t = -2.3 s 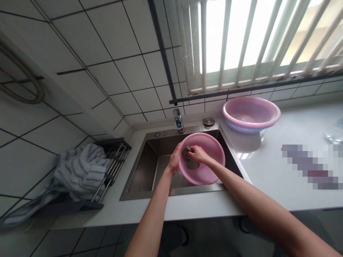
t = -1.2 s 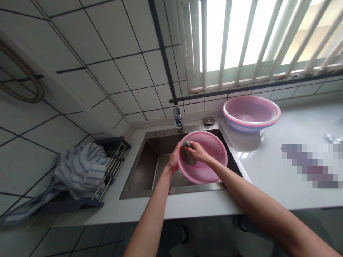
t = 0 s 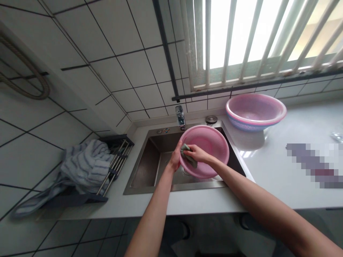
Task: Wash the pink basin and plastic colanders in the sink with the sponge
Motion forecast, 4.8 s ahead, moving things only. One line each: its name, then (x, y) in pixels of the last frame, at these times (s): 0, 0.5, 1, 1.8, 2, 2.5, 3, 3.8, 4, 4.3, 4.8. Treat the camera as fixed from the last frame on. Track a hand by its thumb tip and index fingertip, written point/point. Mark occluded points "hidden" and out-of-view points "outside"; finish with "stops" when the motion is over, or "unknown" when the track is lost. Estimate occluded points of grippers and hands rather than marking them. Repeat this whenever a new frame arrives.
gray-green scouring sponge: (188, 155) (186, 153) (185, 150) (193, 146) (186, 151) (187, 151) (192, 147) (190, 148) (188, 149) (193, 147) (189, 148)
right hand: (183, 151)/(186, 153) (183, 150)/(184, 152) (182, 149)/(183, 151) (191, 140)/(192, 139) (183, 151)/(184, 150) (184, 148)/(186, 149) (188, 143)/(189, 143) (186, 146)/(188, 145) (185, 148)/(187, 148) (189, 142)/(190, 142) (186, 147)/(188, 147)

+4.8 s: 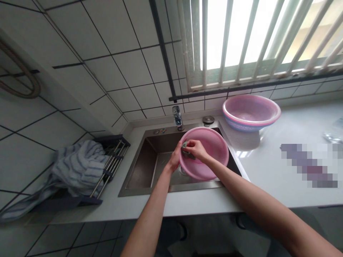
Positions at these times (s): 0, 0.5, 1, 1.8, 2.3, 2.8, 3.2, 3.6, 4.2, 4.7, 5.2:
gray-green scouring sponge: (186, 149) (183, 151) (186, 149) (185, 149) (189, 146) (186, 148) (182, 155) (180, 152) (189, 149) (186, 151) (183, 153)
right hand: (183, 148)/(185, 148) (182, 151)/(183, 151) (184, 147)/(184, 147) (186, 149)/(184, 149) (188, 142)/(188, 142) (183, 146)/(183, 146) (180, 155)/(181, 155) (180, 154)/(180, 154) (185, 144)/(186, 145) (182, 149)/(184, 150) (181, 150)/(182, 151)

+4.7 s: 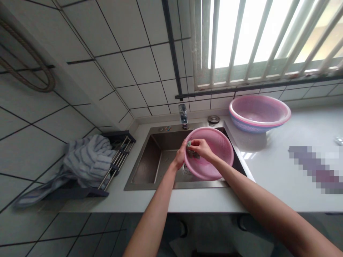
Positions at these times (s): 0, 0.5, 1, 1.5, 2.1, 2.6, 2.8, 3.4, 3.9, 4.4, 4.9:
right hand: (187, 146)/(189, 148) (186, 148)/(187, 149) (189, 142)/(190, 143) (190, 142)/(190, 143) (187, 148)/(187, 148) (189, 143)/(189, 143) (188, 145)/(188, 145) (188, 143)/(188, 144) (191, 140)/(191, 138) (190, 143)/(190, 143) (188, 146)/(188, 146)

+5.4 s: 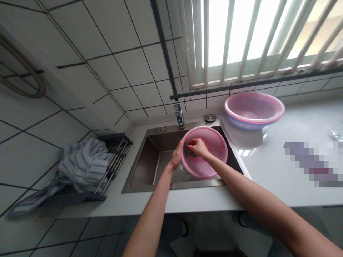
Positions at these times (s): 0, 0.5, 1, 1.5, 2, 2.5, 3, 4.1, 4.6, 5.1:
small pink plastic colander: (204, 152) (206, 152) (206, 153) (200, 146) (201, 149) (203, 151) (206, 152) (203, 152) (206, 153) (202, 151)
gray-green scouring sponge: (188, 148) (192, 147) (190, 147) (184, 148) (182, 153) (185, 150) (189, 146) (186, 149) (193, 146) (185, 152)
right hand: (187, 147)/(186, 146) (191, 143)/(190, 142) (188, 142)/(188, 141) (183, 148)/(182, 148) (181, 152)/(181, 152) (183, 148)/(183, 148) (185, 143)/(186, 143) (183, 147)/(183, 147) (190, 139)/(190, 138) (183, 147)/(183, 147)

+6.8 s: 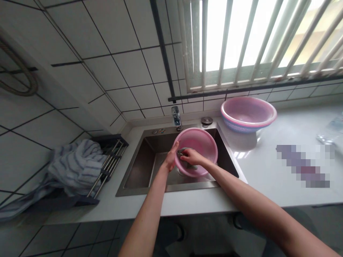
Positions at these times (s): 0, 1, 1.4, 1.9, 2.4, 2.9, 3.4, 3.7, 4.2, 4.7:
gray-green scouring sponge: (183, 157) (193, 150) (192, 149) (185, 150) (181, 152) (190, 145) (190, 146) (182, 150) (183, 159) (193, 132)
right hand: (181, 158)/(180, 158) (193, 147)/(191, 144) (191, 147)/(188, 144) (188, 153)/(182, 150) (186, 154)/(178, 153) (192, 146)/(189, 143) (194, 145)/(191, 141) (185, 154)/(178, 152) (186, 157)/(178, 158) (198, 138)/(192, 128)

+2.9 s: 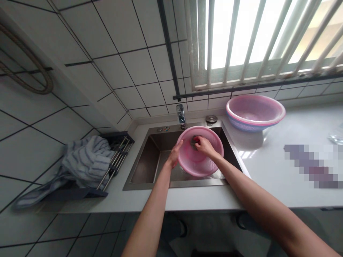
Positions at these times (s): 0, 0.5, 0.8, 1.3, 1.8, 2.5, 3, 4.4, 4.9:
small pink plastic colander: (200, 151) (195, 146) (201, 153) (200, 150) (199, 149) (194, 164) (192, 165) (193, 164) (190, 162)
gray-green scouring sponge: (194, 143) (194, 144) (187, 148) (187, 156) (198, 130) (188, 145) (189, 147) (190, 144) (192, 144)
left hand: (183, 141)/(187, 138) (178, 138)/(181, 135) (183, 141)/(189, 140) (181, 139)/(186, 138) (183, 144)/(184, 137) (185, 154)/(188, 145) (185, 155)/(189, 148) (183, 144)/(184, 143) (182, 144)/(183, 143)
right hand: (196, 144)/(193, 141) (198, 143)/(195, 139) (189, 151)/(183, 150) (190, 155)/(182, 155) (203, 136)/(196, 126) (191, 145)/(184, 145) (193, 147)/(186, 147) (192, 142)/(188, 141) (194, 141)/(191, 142)

